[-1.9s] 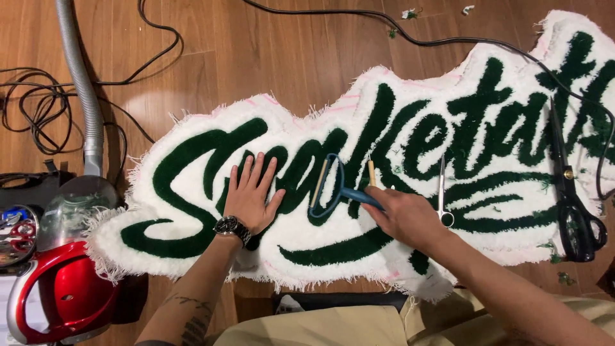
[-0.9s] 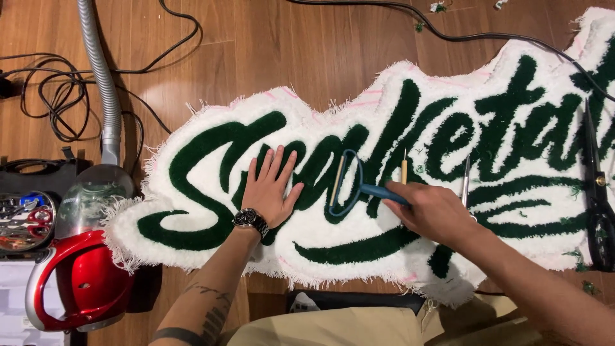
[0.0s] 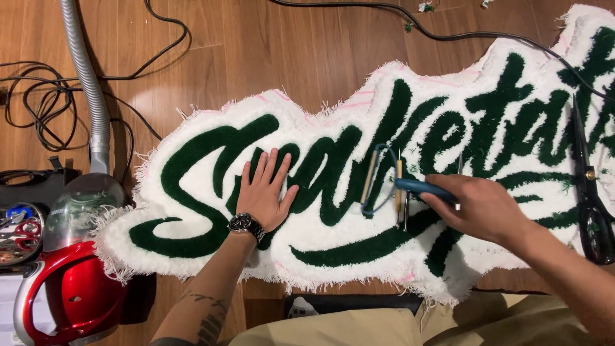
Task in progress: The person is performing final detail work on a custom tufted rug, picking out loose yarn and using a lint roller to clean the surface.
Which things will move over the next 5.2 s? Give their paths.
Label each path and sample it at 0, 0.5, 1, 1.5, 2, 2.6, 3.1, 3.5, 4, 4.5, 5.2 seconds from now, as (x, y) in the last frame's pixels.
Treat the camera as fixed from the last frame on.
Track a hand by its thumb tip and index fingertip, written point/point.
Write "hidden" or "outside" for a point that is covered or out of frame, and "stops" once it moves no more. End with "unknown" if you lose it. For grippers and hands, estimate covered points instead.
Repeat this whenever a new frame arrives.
blue-handled lint scraper: (397, 183) (401, 172) (423, 183) (490, 155) (478, 153) stops
metal tweezers: (406, 211) (406, 211) (406, 211) (406, 211) (424, 194) (357, 194) (357, 193) (350, 201) stops
left hand: (295, 187)/(287, 155) (296, 188)/(287, 156) (296, 188)/(287, 156) (341, 213)/(323, 164) (346, 216)/(329, 165) stops
right hand: (427, 198)/(427, 182) (431, 187)/(434, 172) (454, 201)/(456, 191) (475, 183)/(487, 165) (416, 207)/(416, 197) (350, 200)/(347, 191) (350, 198)/(347, 191) (341, 206)/(338, 198) (343, 207)/(340, 199) (346, 201)/(343, 196) (342, 205)/(342, 196)

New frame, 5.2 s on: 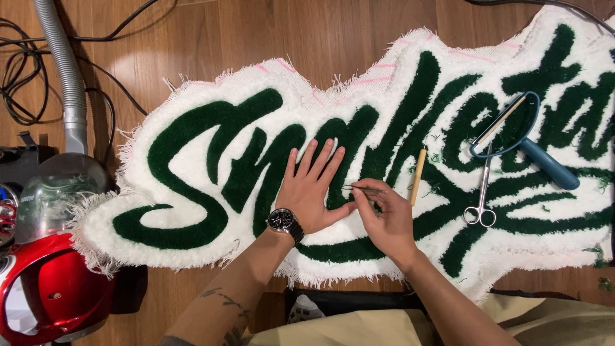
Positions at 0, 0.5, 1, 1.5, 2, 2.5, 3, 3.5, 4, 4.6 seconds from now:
metal tweezers: (366, 188) (385, 178) (371, 185) (368, 182) (383, 177) (435, 173) (372, 179) (365, 184) (368, 177) (378, 179)
left hand: (355, 205)/(345, 148) (357, 205)/(344, 148) (357, 204)/(345, 149) (342, 186)/(338, 191) (330, 174)/(333, 172) (339, 186)/(333, 150) (342, 173)/(331, 140) (339, 174)/(331, 140) (338, 173)/(332, 140) (343, 174)/(331, 140)
right hand: (354, 193)/(354, 183) (374, 178)/(372, 172) (357, 187)/(355, 182) (356, 184)/(355, 181) (375, 178)/(372, 173) (422, 175)/(424, 164) (362, 184)/(360, 173) (357, 187)/(354, 179) (358, 179)/(354, 175) (367, 181)/(366, 172)

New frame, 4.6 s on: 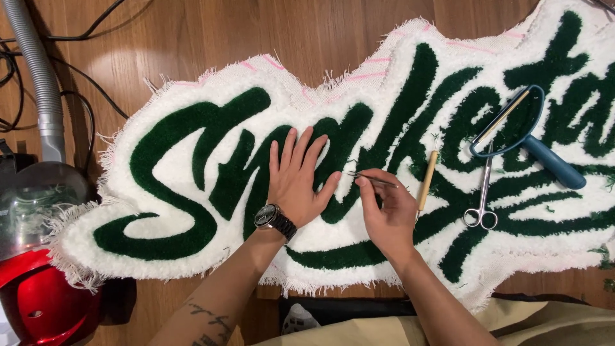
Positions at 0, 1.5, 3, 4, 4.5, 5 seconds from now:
metal tweezers: (374, 179) (362, 180) (361, 183) (366, 175) (370, 180) (362, 182)
right hand: (363, 181)/(362, 171) (351, 182)/(349, 175) (350, 186)/(349, 176) (359, 178)/(356, 171) (359, 183)/(358, 173) (351, 184)/(348, 177)

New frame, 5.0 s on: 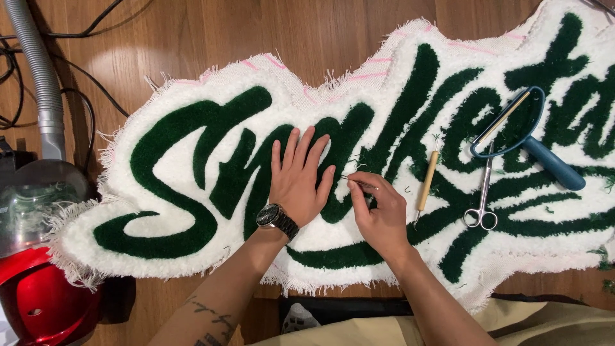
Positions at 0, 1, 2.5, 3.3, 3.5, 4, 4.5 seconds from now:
metal tweezers: (363, 182) (387, 169) (400, 154) (376, 163) (372, 166) stops
left hand: (332, 166)/(326, 136) (349, 184)/(328, 137) (371, 206)/(374, 174) (349, 161)/(316, 113) (345, 157)/(315, 113) stops
right hand: (352, 184)/(349, 176) (362, 171)/(374, 161) (400, 150)/(385, 150) (366, 169)/(366, 156) (363, 170)/(362, 157) (367, 167)/(363, 159) (363, 170)/(360, 160)

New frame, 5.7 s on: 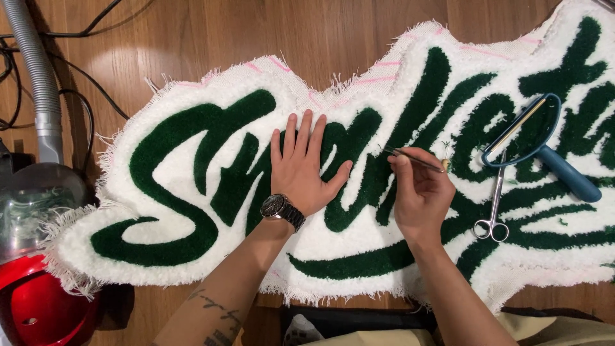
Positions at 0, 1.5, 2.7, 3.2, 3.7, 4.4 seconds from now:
metal tweezers: (415, 161) (379, 169) (377, 168) (386, 168) (386, 164) (380, 166)
right hand: (400, 159)/(399, 148) (369, 170)/(367, 163) (369, 171)/(367, 163) (375, 168)/(370, 160) (378, 167)/(373, 160) (368, 167)/(363, 161)

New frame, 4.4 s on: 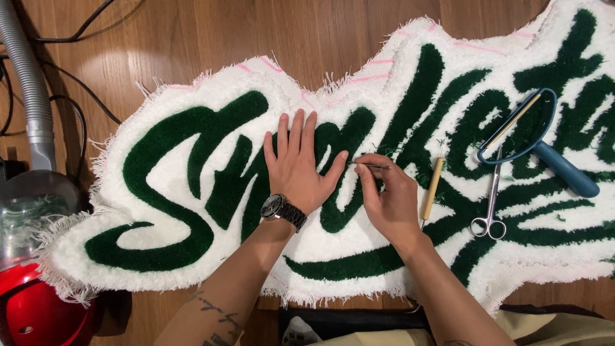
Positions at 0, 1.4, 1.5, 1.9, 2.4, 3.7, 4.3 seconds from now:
left hand: (346, 152)/(315, 114) (338, 160)/(344, 157) (338, 160)/(344, 157) (341, 165)/(346, 161) (349, 167)/(341, 177) (349, 164)/(343, 173) (340, 157)/(345, 152)

